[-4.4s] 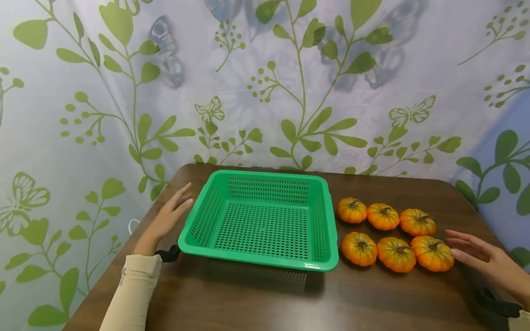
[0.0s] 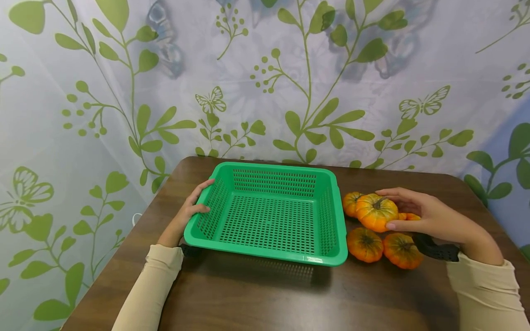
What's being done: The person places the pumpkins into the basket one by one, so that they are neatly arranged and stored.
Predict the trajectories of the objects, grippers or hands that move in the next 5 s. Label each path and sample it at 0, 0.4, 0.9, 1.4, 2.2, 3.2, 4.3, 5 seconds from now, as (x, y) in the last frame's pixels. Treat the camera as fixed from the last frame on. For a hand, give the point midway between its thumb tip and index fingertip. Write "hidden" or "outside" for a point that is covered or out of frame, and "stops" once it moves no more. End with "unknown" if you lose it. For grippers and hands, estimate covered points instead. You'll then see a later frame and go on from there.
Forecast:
small orange pumpkin: (377, 212) (363, 209) (347, 207) (333, 205) (309, 201) (286, 188) (262, 188) (253, 193)
right hand: (387, 209) (374, 206) (357, 203) (342, 202) (317, 197) (293, 185) (268, 186) (258, 190)

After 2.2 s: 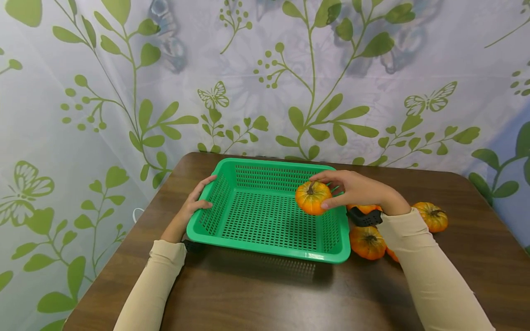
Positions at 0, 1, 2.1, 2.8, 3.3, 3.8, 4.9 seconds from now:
small orange pumpkin: (313, 198) (290, 185) (265, 185) (256, 190) (248, 192) stops
right hand: (320, 193) (296, 182) (270, 182) (261, 187) (253, 189) (252, 192) (260, 183)

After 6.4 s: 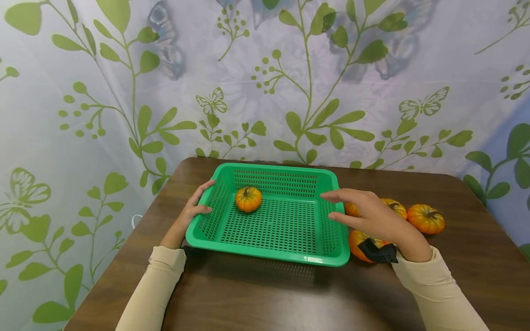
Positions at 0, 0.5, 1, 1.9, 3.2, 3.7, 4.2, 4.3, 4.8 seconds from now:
small orange pumpkin: (403, 250) (403, 250) (403, 250) (403, 250) (407, 246) (408, 241) (405, 234) (403, 234) (396, 229)

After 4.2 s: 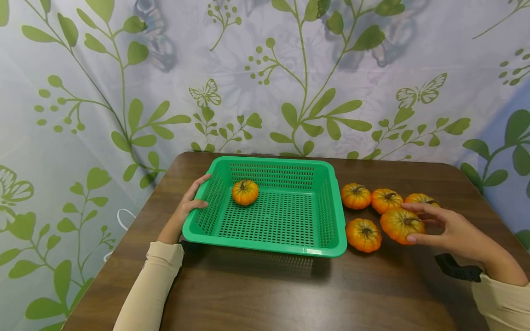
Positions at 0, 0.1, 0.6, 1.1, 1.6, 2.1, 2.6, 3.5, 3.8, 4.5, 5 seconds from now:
small orange pumpkin: (402, 225) (401, 225) (394, 220) (385, 214) (375, 210) (363, 205) (352, 202) (326, 196) (318, 193) (297, 188) (288, 185)
right hand: (409, 222) (409, 221) (402, 217) (393, 211) (383, 206) (372, 203) (361, 199) (332, 192) (323, 190) (303, 185) (294, 182)

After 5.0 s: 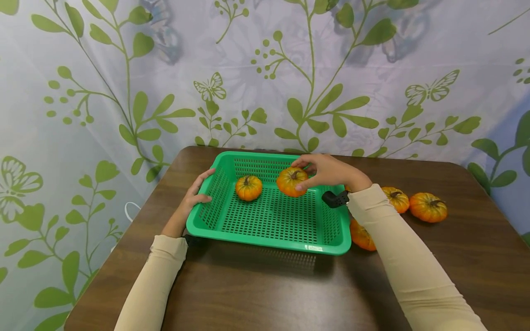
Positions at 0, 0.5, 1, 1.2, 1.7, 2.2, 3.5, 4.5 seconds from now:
small orange pumpkin: (292, 182) (287, 182) (281, 187) (279, 189) stops
right hand: (298, 178) (291, 179) (285, 183) (283, 185) (281, 188) (279, 185) (294, 177) (330, 177)

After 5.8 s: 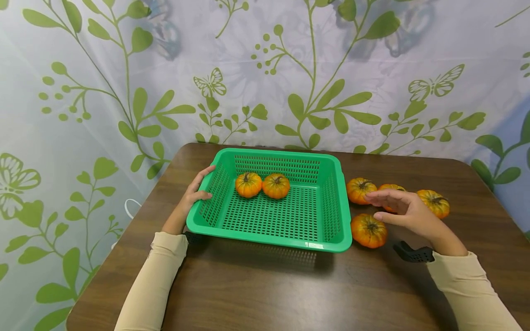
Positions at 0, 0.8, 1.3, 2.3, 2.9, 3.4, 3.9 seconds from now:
small orange pumpkin: (369, 231) (369, 230) (369, 230) (372, 222) (373, 208) (366, 195) (356, 190)
right hand: (378, 208) (379, 224) (377, 228) (380, 219) (383, 205) (377, 193) (367, 188)

